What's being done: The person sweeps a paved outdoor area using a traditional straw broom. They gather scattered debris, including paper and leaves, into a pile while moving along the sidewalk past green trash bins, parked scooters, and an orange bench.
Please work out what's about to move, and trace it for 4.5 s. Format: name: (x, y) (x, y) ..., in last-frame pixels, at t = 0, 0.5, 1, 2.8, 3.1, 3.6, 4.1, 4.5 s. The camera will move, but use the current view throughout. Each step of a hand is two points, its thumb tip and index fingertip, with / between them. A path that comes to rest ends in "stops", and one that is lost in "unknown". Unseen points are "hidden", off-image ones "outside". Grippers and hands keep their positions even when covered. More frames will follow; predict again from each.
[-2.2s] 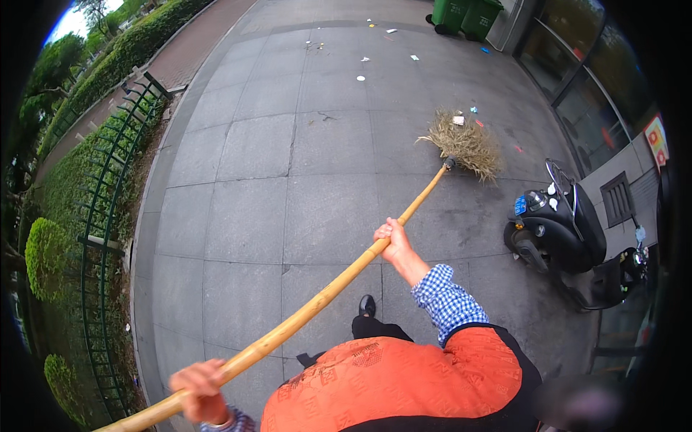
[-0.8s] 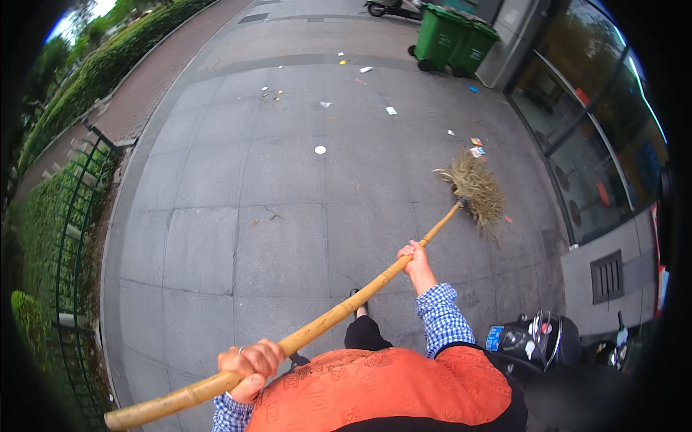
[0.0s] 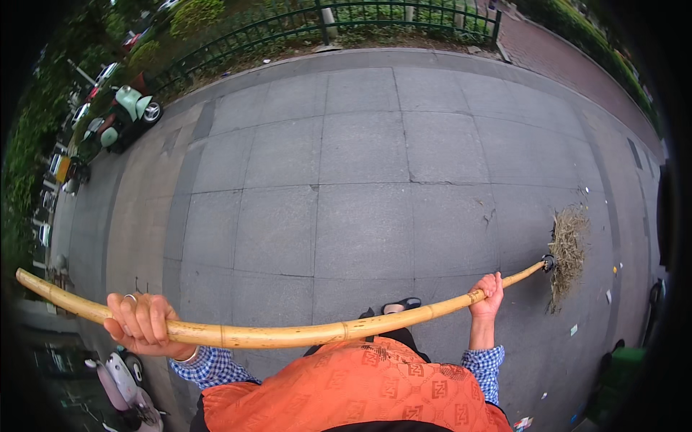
straw broom with bamboo handle: (443, 308) (394, 282) (539, 364) (630, 200) (610, 137) (594, 163) (633, 179) (620, 150)
right hand: (500, 272)/(496, 287) (350, 291)/(357, 304) (490, 341)/(487, 353) (601, 208)/(602, 215) (581, 133)/(583, 139) (587, 154)/(588, 159) (610, 190)/(611, 194) (600, 143)/(600, 147)

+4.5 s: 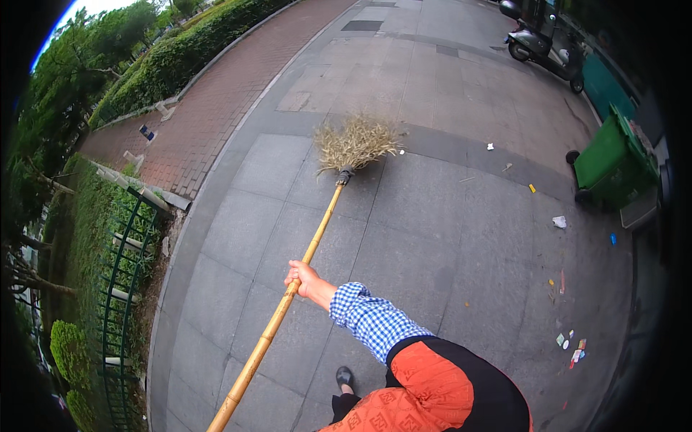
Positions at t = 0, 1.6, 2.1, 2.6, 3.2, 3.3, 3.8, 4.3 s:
straw broom with bamboo handle: (315, 243) (474, 212) (543, 209) (609, 213) (582, 216) (579, 217) (614, 207) (611, 212)
left hand: outside (103, 179)/(115, 202) (312, 20)/(311, 38) (548, 99)/(549, 111) (437, 97)/(434, 104) (415, 116)/(414, 119) (484, 116)/(486, 119) (551, 82)/(551, 85)
right hand: (291, 263)/(298, 269) (415, 232)/(416, 241) (494, 212)/(496, 221) (573, 221)/(573, 228) (559, 207)/(560, 210) (565, 200)/(566, 204) (604, 202)/(604, 207) (606, 248)/(603, 248)

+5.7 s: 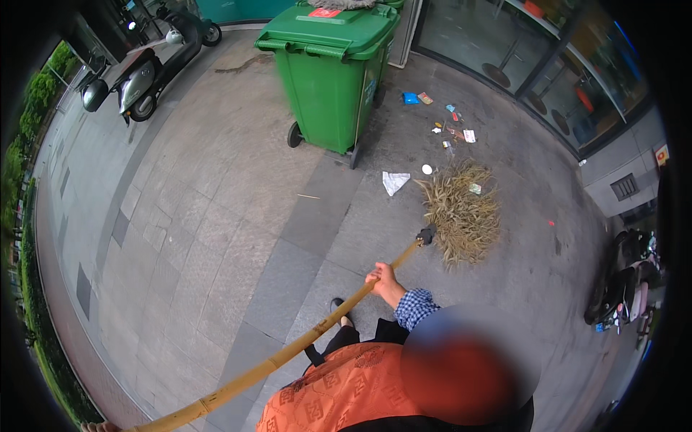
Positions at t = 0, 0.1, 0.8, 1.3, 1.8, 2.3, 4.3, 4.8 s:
straw broom with bamboo handle: (361, 293) (357, 287) (335, 292) (391, 249) (474, 324) (537, 239) (606, 238) (633, 257)
pile of paper scraps and wrappers: (452, 132) (449, 129) (443, 123) (472, 122) (450, 125) stops
right hand: (378, 263)/(384, 274) (376, 254)/(382, 265) (303, 310)/(311, 315) (359, 254)/(366, 266) (472, 329)/(471, 337) (479, 232)/(482, 242) unknown

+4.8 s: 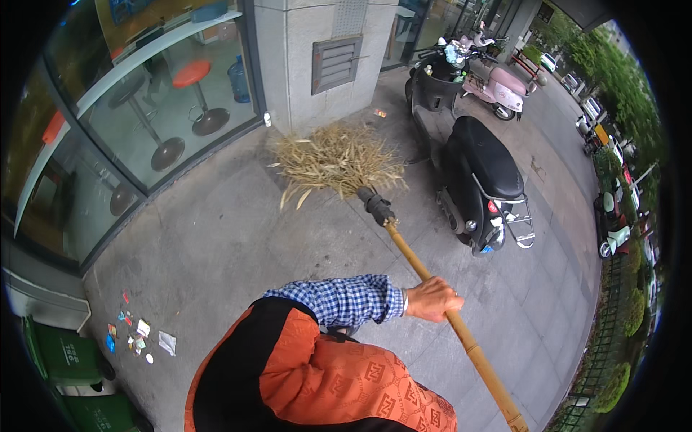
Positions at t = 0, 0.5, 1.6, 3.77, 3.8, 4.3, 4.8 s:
straw broom with bamboo handle: (411, 257) (439, 124) (445, 103) (318, 99) (320, 100) (333, 136) (326, 105)
left hand: (448, 309)/(450, 306) (460, 164)/(457, 161) (471, 133)/(470, 132) (362, 109)/(359, 108) (359, 112)/(355, 111) (330, 156)/(326, 155) (375, 111)/(371, 111)

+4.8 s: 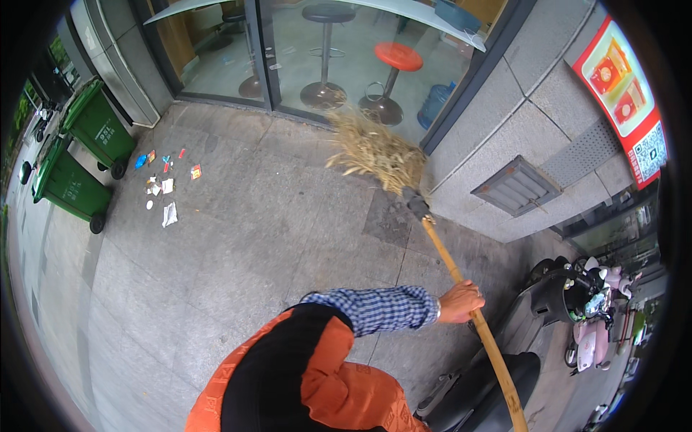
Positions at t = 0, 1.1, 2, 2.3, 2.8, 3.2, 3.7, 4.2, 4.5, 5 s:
straw broom with bamboo handle: (448, 261) (301, 263) (171, 259) (132, 215) (143, 270) (147, 300) (174, 315) (179, 400) outside hidden
pile of paper scraps and wrappers: (161, 184) (161, 184) (109, 189) (90, 165) (153, 154) stops
left hand: (476, 312)/(474, 309) (307, 252)/(306, 247) (208, 282)/(208, 281) (175, 242)/(175, 237) (173, 265)/(172, 262) (177, 349)/(176, 344) (187, 269)/(185, 266) (201, 366)/(202, 362) outside unknown

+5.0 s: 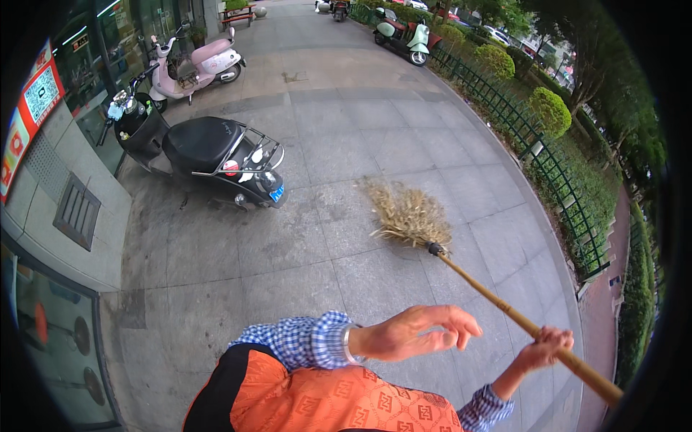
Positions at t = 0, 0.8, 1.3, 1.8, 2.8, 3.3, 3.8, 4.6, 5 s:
straw broom with bamboo handle: (500, 303) (451, 101) (341, 68) (308, 71) (264, 41) (239, 42) (254, 62) (244, 58) (229, 48)
left hand: (455, 345)/(475, 335) (387, 18)/(403, 11) (334, 26)/(323, 23) (289, 19)/(292, 23) outside outside (359, 2)/(360, 4) (319, 15)/(321, 17) (262, 20)/(264, 21)
right hand: (567, 332)/(559, 341) (470, 88)/(469, 93) (360, 73)/(361, 70) (370, 97)/(368, 96) (259, 49)/(264, 47) (238, 63)/(241, 63) (264, 54)/(265, 53) (248, 69)/(251, 66) (213, 69)/(216, 69)

